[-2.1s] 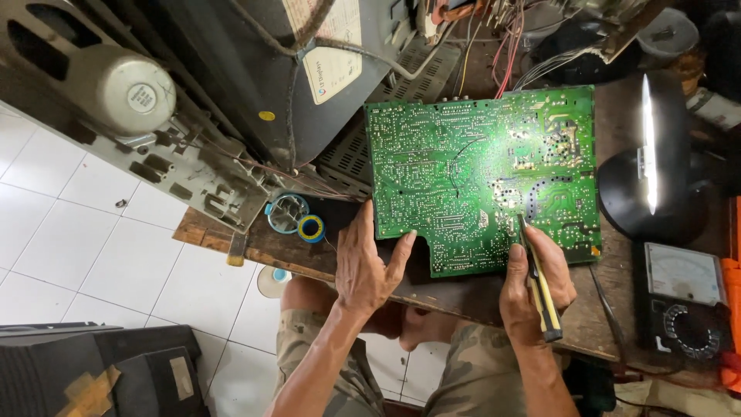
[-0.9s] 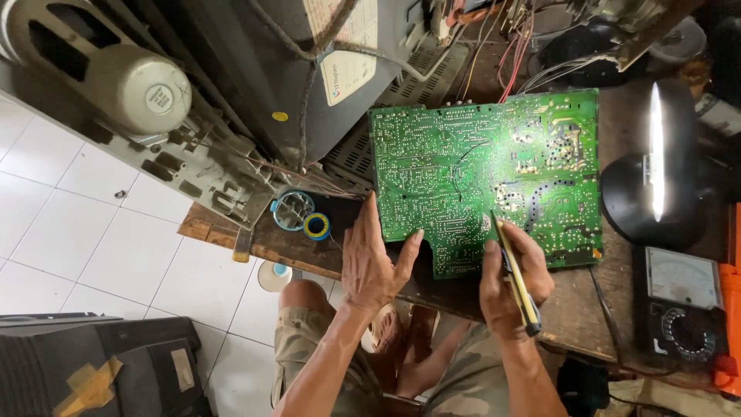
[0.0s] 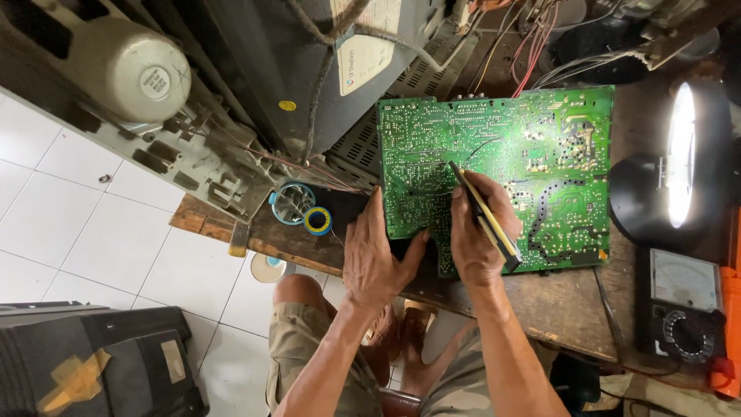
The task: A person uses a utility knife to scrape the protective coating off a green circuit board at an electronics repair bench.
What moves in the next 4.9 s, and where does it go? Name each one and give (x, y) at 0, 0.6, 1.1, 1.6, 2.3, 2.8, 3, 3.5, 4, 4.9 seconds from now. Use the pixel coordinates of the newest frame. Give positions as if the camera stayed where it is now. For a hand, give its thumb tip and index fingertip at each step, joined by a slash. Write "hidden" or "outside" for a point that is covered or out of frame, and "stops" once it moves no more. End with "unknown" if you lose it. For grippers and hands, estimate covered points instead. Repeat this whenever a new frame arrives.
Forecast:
yellow and black utility knife: (485, 215) (483, 214) (480, 214) (482, 215) (514, 239) (564, 302) (560, 301) stops
right hand: (462, 190)/(470, 176) (456, 188)/(464, 177) (455, 190)/(463, 177) (453, 190)/(460, 178) (484, 204)/(496, 191) (552, 267)/(565, 249) (549, 267)/(561, 249) stops

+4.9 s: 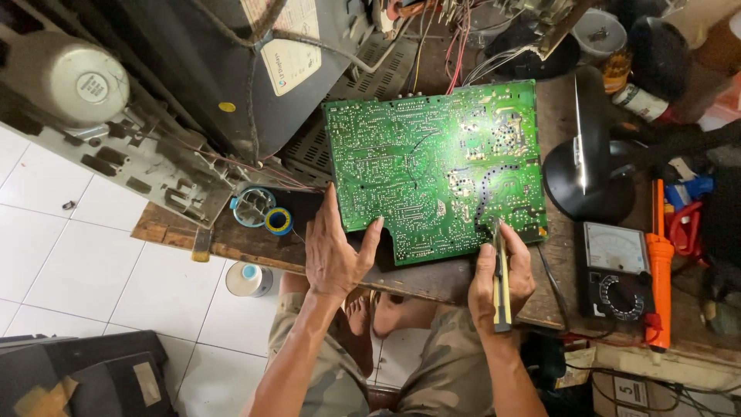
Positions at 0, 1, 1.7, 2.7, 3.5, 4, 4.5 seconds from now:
yellow and black utility knife: (500, 276) (501, 269) (475, 210) stops
right hand: (489, 246)/(503, 227) (482, 240)/(497, 227) (452, 182)/(462, 173) (449, 181)/(458, 173) stops

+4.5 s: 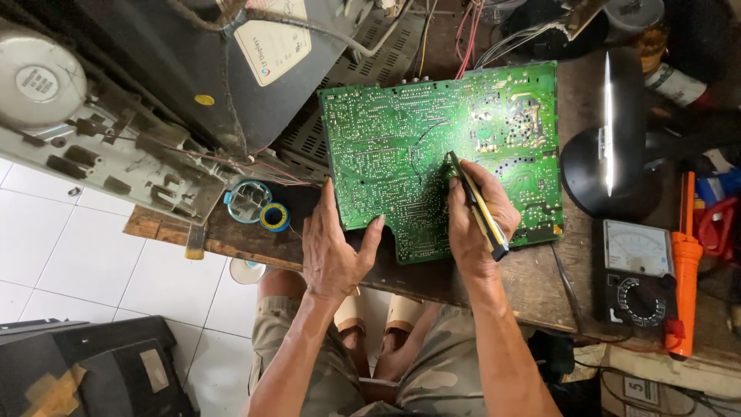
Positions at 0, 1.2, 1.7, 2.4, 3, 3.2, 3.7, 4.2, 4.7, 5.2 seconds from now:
yellow and black utility knife: (478, 205) (487, 204) (483, 204) (499, 232) (455, 276) stops
right hand: (457, 180)/(463, 166) (463, 174)/(473, 164) (457, 175)/(466, 164) (476, 200)/(490, 185) (430, 246)/(444, 230) (434, 247)/(447, 227) stops

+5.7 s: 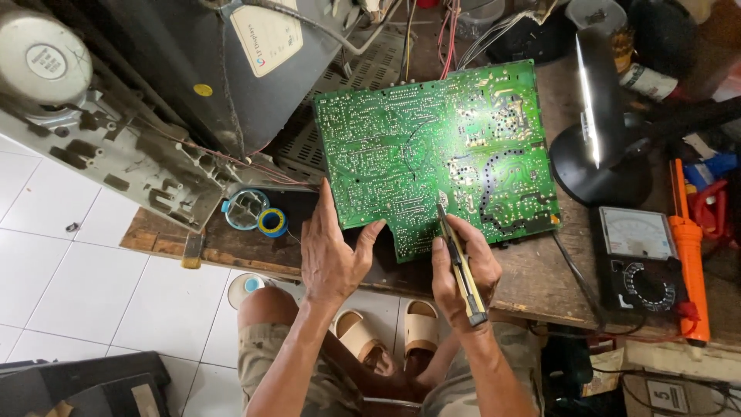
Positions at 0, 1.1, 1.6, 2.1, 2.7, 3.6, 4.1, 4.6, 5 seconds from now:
yellow and black utility knife: (460, 265) (461, 267) (461, 265) (462, 265) (462, 264) (461, 265) (458, 265) (430, 255) (414, 247)
right hand: (441, 238)/(448, 219) (441, 238)/(449, 220) (440, 238)/(448, 220) (441, 238)/(449, 221) (441, 239)/(449, 221) (440, 238)/(448, 220) (435, 237)/(443, 218) (406, 230)/(414, 214) (391, 222)/(400, 206)

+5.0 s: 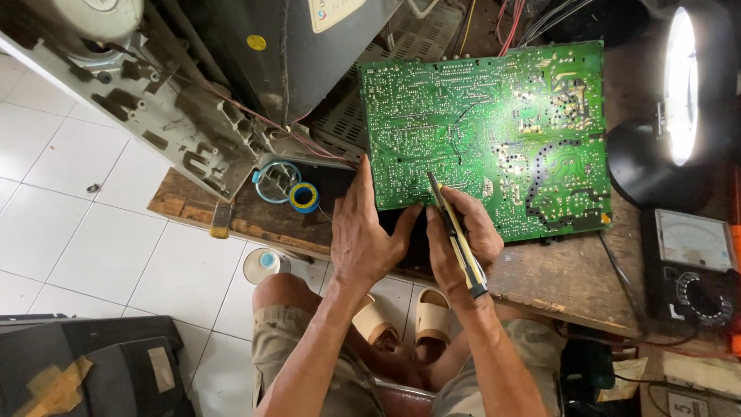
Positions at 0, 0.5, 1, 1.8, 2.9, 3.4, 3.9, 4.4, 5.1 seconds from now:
yellow and black utility knife: (456, 235) (467, 235) (481, 233) (489, 228) (497, 231) (493, 234) (493, 234) (491, 229) (517, 244)
left hand: (421, 210)/(362, 155) (423, 208)/(363, 150) (423, 208)/(383, 151) (435, 207)/(391, 135) (435, 209)/(386, 134) (434, 206)/(394, 137) stops
right hand: (433, 206)/(445, 190) (444, 205)/(454, 187) (466, 204)/(474, 180) (477, 202)/(501, 169) (478, 201)/(496, 169) (472, 204)/(487, 177) (476, 205)/(495, 181) (472, 203)/(488, 184) (493, 209)/(501, 194)

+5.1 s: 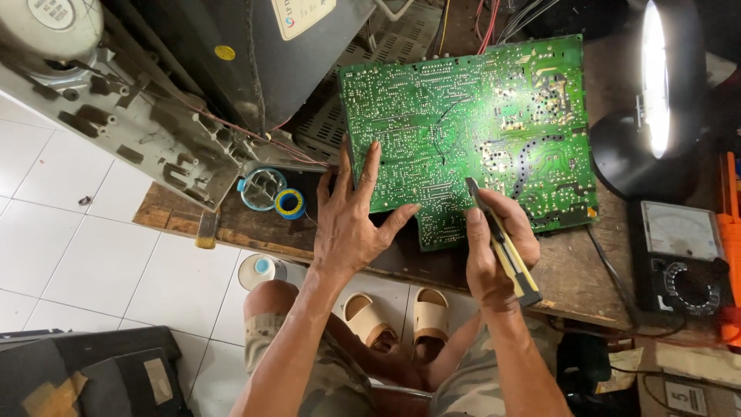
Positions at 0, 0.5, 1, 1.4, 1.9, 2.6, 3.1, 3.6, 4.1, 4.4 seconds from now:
yellow and black utility knife: (502, 243) (513, 257) (512, 249) (512, 246) (513, 245) (511, 246) (512, 246) (525, 248) (519, 244) (518, 244)
right hand: (477, 209)/(486, 193) (488, 225)/(501, 212) (486, 216)/(497, 202) (485, 215)/(493, 203) (485, 214)/(494, 202) (483, 217)/(492, 205) (483, 216)/(493, 203) (503, 213)/(515, 200) (494, 211)/(508, 197) (494, 212)/(507, 198)

